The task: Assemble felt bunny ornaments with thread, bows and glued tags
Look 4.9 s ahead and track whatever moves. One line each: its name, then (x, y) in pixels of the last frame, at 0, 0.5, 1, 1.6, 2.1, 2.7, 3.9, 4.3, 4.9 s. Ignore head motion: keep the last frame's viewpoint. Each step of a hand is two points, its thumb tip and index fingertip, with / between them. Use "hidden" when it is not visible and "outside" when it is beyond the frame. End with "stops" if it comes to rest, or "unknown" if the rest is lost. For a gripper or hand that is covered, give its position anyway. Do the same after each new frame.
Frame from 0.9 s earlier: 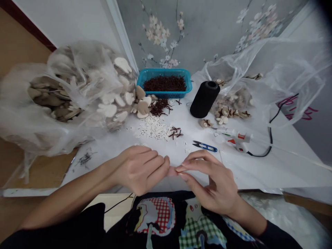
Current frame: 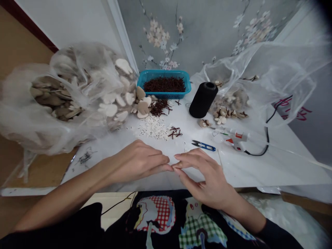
right hand: (180, 170)/(173, 159) (181, 173)/(178, 158) (182, 178)/(183, 160) (181, 182)/(187, 162) (181, 186)/(183, 164) (186, 182)/(192, 161) (184, 189)/(198, 168) (183, 191)/(191, 168) (182, 197)/(189, 175)

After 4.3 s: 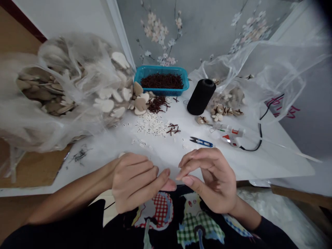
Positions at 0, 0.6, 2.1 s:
left hand: (161, 174)/(164, 160) (166, 178)/(169, 182) (196, 160)/(195, 158)
right hand: (185, 182)/(193, 158) (184, 188)/(191, 164) (231, 125)/(190, 116)

